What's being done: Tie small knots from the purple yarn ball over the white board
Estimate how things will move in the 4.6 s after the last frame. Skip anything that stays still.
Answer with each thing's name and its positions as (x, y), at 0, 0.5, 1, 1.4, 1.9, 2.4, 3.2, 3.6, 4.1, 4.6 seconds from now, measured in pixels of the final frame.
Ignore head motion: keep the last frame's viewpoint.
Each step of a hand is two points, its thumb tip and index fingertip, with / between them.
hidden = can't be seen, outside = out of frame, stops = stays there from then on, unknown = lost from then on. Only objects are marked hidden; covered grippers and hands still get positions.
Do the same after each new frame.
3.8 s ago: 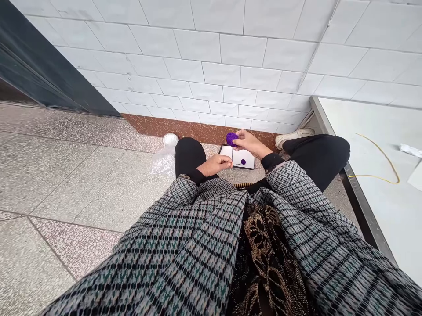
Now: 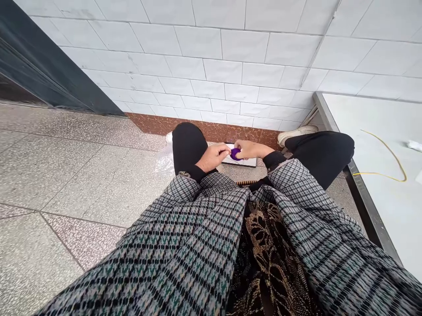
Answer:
large purple yarn ball: (235, 154) (236, 137) (234, 136) (232, 162) (234, 145) (235, 138) (233, 138) (239, 132) (238, 136) (232, 140)
left hand: (229, 152)/(229, 156) (236, 162)/(233, 167) (231, 155)/(229, 160) (226, 148)/(224, 153) (232, 159)/(230, 164) (233, 158)/(231, 162) (233, 159)/(233, 163) (226, 167)/(230, 166) (236, 156)/(236, 159) (229, 155)/(230, 159)
right hand: (237, 160)/(235, 152) (236, 142)/(236, 135) (233, 140)/(232, 135) (238, 165)/(231, 158) (235, 150)/(233, 144) (235, 142)/(236, 136) (233, 138)/(235, 137) (239, 133)/(240, 131) (238, 139)/(239, 133) (232, 145)/(232, 136)

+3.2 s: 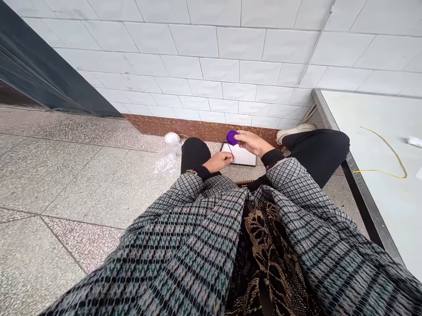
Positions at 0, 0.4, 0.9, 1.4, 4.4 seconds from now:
large purple yarn ball: (232, 138) (238, 132) (237, 136) (230, 140) (226, 148)
left hand: (233, 159)/(233, 163) (226, 166)/(229, 166) (235, 155)/(235, 159) (228, 154)/(229, 159) (206, 143)/(211, 146)
right hand: (232, 138)/(233, 136) (238, 133)/(238, 130) (237, 139)/(237, 132) (231, 144)/(231, 136) (225, 147)/(224, 146)

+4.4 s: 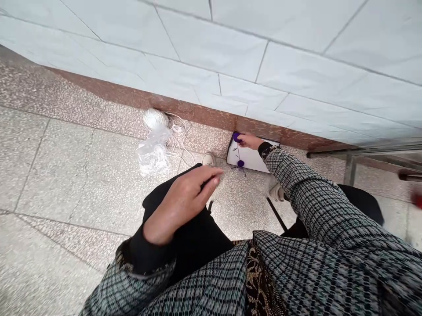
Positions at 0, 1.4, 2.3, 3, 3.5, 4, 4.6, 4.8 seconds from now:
large purple yarn ball: (237, 137) (271, 146) (287, 131) (301, 111) (294, 130) (272, 149) (273, 140) (274, 152)
left hand: (217, 179)/(225, 174) (270, 134)/(266, 139) (266, 139)/(260, 145) (273, 142)/(267, 149) (267, 131)/(260, 138) (270, 142)/(263, 146) (272, 144)/(263, 147) (266, 133)/(258, 138)
right hand: (236, 136)/(235, 134) (272, 153)/(268, 145) (283, 138)/(281, 129) (296, 118)/(298, 107) (296, 137)/(288, 120) (276, 157)/(268, 144) (272, 148)/(273, 135) (278, 159)/(272, 141)

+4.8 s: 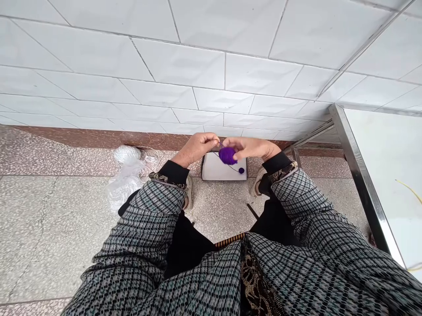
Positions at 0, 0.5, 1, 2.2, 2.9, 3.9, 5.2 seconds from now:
large purple yarn ball: (228, 155) (227, 159) (230, 143) (228, 135) (227, 139) (231, 148) (229, 155)
left hand: (219, 143)/(216, 148) (221, 145)/(219, 151) (227, 154)/(225, 159) (221, 144)/(219, 149) (219, 140)/(218, 145) (223, 149)/(223, 154) (218, 143)/(218, 147)
right hand: (232, 160)/(225, 147) (231, 159)/(226, 149) (231, 148)/(228, 139) (225, 142)/(230, 129) (228, 144)/(226, 132) (233, 154)/(229, 143) (233, 163)/(226, 149)

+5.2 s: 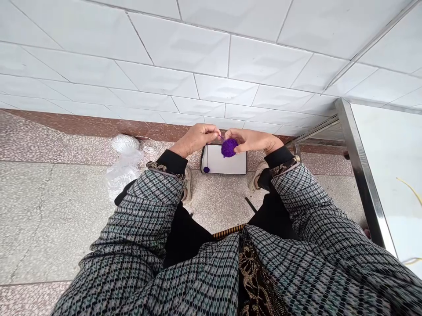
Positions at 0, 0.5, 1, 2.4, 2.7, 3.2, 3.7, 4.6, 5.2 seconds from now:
large purple yarn ball: (229, 147) (230, 150) (231, 142) (246, 107) (238, 139) (238, 123) (231, 145) (239, 118) (244, 111)
left hand: (219, 135)/(219, 139) (222, 136)/(222, 141) (224, 140)/(223, 145) (227, 149)/(226, 154) (229, 146)/(229, 151) (232, 160)/(230, 164) (222, 135)/(221, 139) (228, 151)/(227, 155) (228, 151)/(227, 155)
right hand: (233, 156)/(227, 142) (231, 156)/(228, 142) (233, 151)/(227, 139) (244, 104)/(243, 103) (235, 146)/(234, 135) (234, 127)/(240, 119) (234, 154)/(227, 139) (232, 119)/(242, 115) (234, 113)/(240, 106)

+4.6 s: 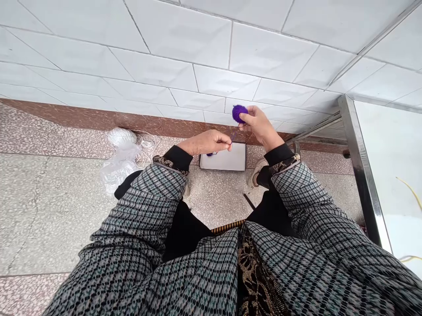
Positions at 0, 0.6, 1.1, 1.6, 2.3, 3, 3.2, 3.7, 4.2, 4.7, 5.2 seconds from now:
large purple yarn ball: (240, 113) (245, 106) (228, 141) (233, 140) (233, 135) (231, 146) (248, 105) (231, 142) (237, 118) (242, 109) (243, 112)
left hand: (228, 147)/(227, 151) (228, 147)/(226, 151) (221, 132)/(219, 137) (225, 139)/(225, 143) (226, 144)/(224, 149) (224, 138)/(223, 143) (221, 136)/(220, 141) (221, 136)/(221, 139) (227, 148)/(225, 152) (226, 143)/(224, 147) (222, 137)/(221, 142)
right hand: (233, 114)/(243, 110) (235, 108)/(241, 101) (227, 149)/(223, 138) (229, 147)/(230, 136) (230, 143)/(231, 131) (231, 154)/(228, 141) (245, 107)/(242, 106) (231, 148)/(229, 136) (230, 120)/(239, 116) (233, 109)/(241, 109) (238, 117)/(236, 113)

